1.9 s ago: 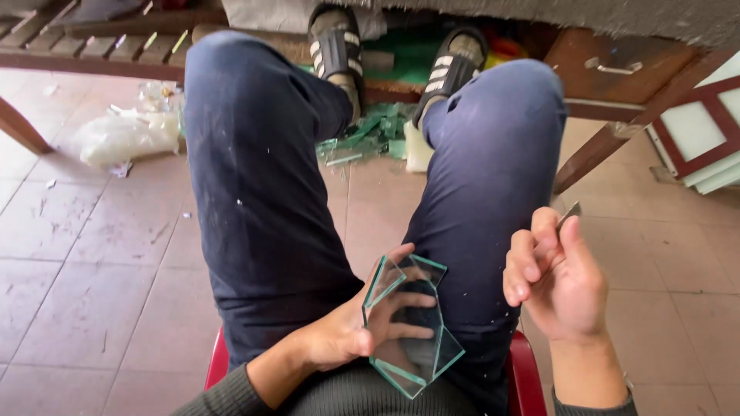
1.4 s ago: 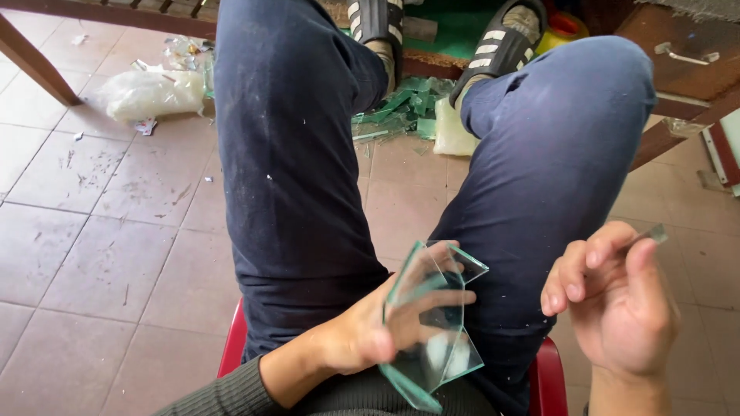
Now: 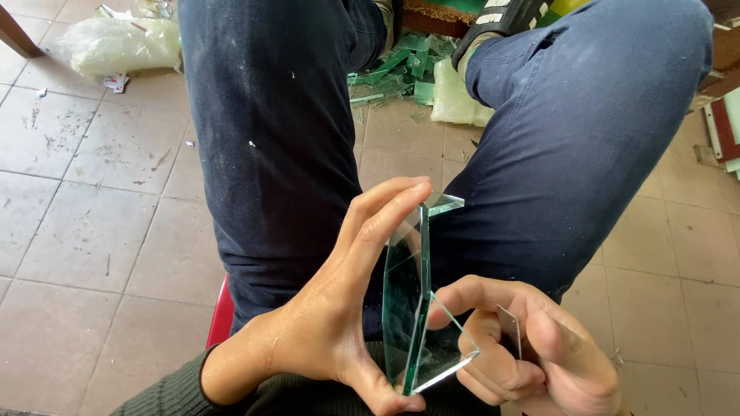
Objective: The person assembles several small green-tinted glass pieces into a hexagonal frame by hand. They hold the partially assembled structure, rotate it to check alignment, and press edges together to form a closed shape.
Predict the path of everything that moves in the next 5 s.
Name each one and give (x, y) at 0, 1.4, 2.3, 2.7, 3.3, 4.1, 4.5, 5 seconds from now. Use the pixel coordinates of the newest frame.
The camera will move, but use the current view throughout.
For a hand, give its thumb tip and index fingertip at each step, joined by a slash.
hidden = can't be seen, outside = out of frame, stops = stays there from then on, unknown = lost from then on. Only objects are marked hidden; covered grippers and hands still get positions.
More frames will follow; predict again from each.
green-tinted hexagonal glass assembly: (422, 298) (280, 244) (334, 252) (328, 251) (339, 256) (343, 261) stops
left hand: outside/(421, 190) (320, 268)/(226, 304) (336, 288)/(298, 217) (342, 266)/(278, 235) (339, 262)/(308, 226) (344, 258)/(309, 238) (336, 255)/(312, 232) (340, 252)/(314, 229)
right hand: (540, 315)/(430, 318) (357, 335)/(325, 319) (346, 323)/(324, 314) (346, 303)/(326, 310) (339, 328)/(321, 321) (339, 327)/(323, 325) (336, 315)/(324, 322) (332, 317)/(320, 323)

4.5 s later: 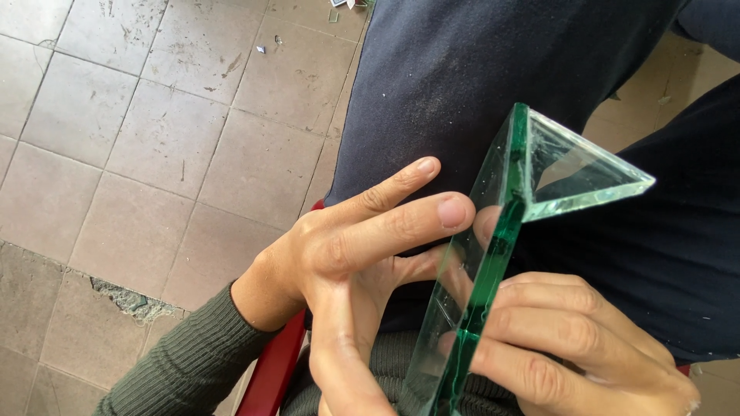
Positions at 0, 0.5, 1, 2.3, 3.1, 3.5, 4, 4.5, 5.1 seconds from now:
green-tinted hexagonal glass assembly: (481, 266) (481, 267) (476, 263) (460, 254) (466, 257) (468, 258) (475, 263) stops
left hand: (456, 243)/(449, 222) (462, 239)/(453, 218) (457, 238)/(448, 218) (454, 256)/(443, 211) (456, 275)/(441, 222) (451, 271)/(447, 215) (458, 257)/(444, 220) stops
right hand: (493, 377)/(458, 364) (488, 382)/(454, 366) (480, 355)/(462, 346) (483, 338)/(454, 329) (479, 368)/(448, 347) (488, 391)/(445, 353) (475, 397)/(437, 366) (480, 376)/(442, 338) (471, 386)/(437, 354)

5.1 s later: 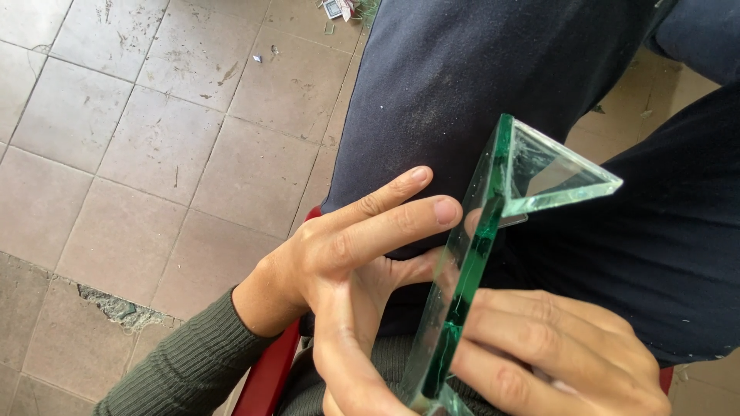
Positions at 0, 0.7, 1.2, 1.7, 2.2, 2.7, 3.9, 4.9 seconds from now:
green-tinted hexagonal glass assembly: (467, 266) (450, 257) hidden hidden hidden hidden hidden hidden
thin metal blade: hidden (517, 305) (720, 287) (674, 239) (618, 183) (602, 208) (647, 243) (667, 265)
left hand: (452, 257)/(438, 230) (429, 319)/(392, 369) unknown
right hand: (465, 377)/(433, 351) (533, 284)/(518, 294) outside/(682, 247) outside (704, 221)/(648, 149) (667, 232)/(595, 177) (733, 296)/(638, 237) outside/(656, 251)

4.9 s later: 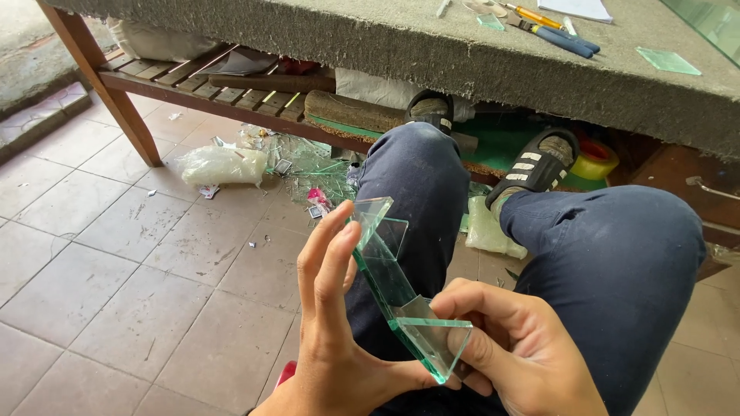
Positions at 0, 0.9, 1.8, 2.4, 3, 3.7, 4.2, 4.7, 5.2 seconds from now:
green-tinted hexagonal glass assembly: (395, 291) (402, 291) (411, 298) (412, 295) (418, 295) (418, 297) (423, 294) (427, 293) (428, 288)
thin metal blade: (425, 319) (437, 320) (455, 353) (432, 331) (446, 336) (442, 339) (456, 332) (478, 353) (460, 345)
left hand: (459, 374)/(347, 232) (463, 381)/(348, 230) (473, 376)/(361, 241) (473, 380)/(359, 238) (478, 380)/(365, 239) (478, 373)/(370, 241) (479, 382)/(371, 237) (483, 378)/(372, 236) (484, 371)/(377, 234)
right hand: (451, 327)/(430, 319) (460, 317)/(437, 322) (472, 341)/(449, 353) (458, 332)/(436, 332) (474, 330)/(448, 332) (469, 336)/(442, 337) (484, 341)/(452, 342) (492, 344)/(464, 346) (481, 331)/(450, 341)

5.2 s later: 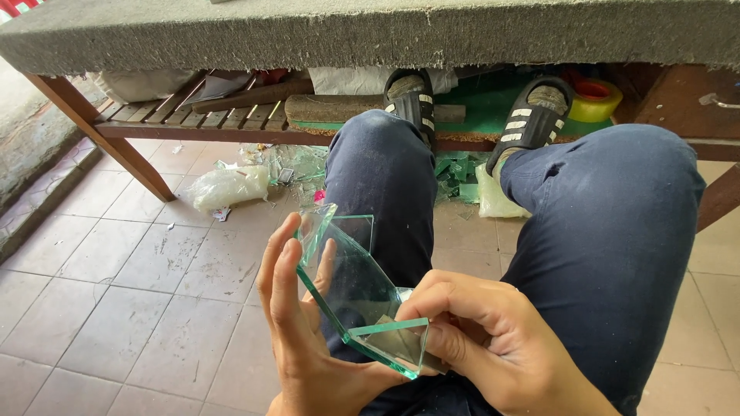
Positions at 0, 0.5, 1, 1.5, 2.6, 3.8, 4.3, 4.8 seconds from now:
green-tinted hexagonal glass assembly: (357, 291) (359, 293) (354, 306) (348, 342) (341, 329) (348, 333) (347, 332) (341, 327)
thin metal blade: (405, 341) (428, 348) (454, 326) (400, 409) (384, 400) (385, 393) (395, 379) (378, 397)
left hand: (432, 364)/(292, 249) (441, 361)/(294, 255) (420, 381)/(286, 276) (401, 391)/(310, 335) (303, 405)/(303, 373) (349, 371)/(297, 399) (335, 386)/(325, 382) (339, 379)/(288, 365)
right hand: (421, 324)/(399, 338) (439, 330)/(418, 342) (472, 313)/(456, 328) (409, 381)/(398, 388) (384, 392)/(382, 391) (400, 388)/(385, 384) (419, 375)/(397, 370) (391, 387)/(378, 382)

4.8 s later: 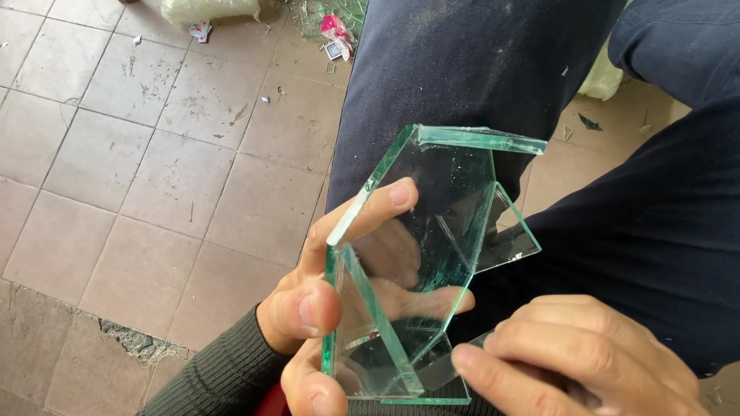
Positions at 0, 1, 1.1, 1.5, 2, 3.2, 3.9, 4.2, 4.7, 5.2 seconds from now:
green-tinted hexagonal glass assembly: (410, 266) (412, 265) (409, 265) (413, 266) (424, 267) (426, 258) (430, 259) (427, 252) (419, 249) (419, 238)
thin metal blade: (449, 365) (453, 345) (447, 352) (446, 350) (451, 346) (476, 341) (445, 361) (434, 361) (433, 362) (432, 347)
left hand: (393, 341)/(313, 360) (385, 333)/(318, 356) (387, 334)/(320, 362) (397, 324)/(321, 376) (421, 296)/(336, 384) (470, 272)/(348, 384) (526, 249)/(422, 326) (513, 260)/(394, 321) (467, 298)/(318, 353) (466, 286)/(316, 338)
right hand: (469, 350)/(450, 344) (476, 333)/(448, 338) (479, 333)/(449, 339) (473, 350)/(447, 342) (454, 374)/(433, 357) (449, 370)/(457, 360) (460, 349)/(462, 333) (438, 362)/(429, 340) (459, 372)/(429, 347) (486, 372)/(441, 330)

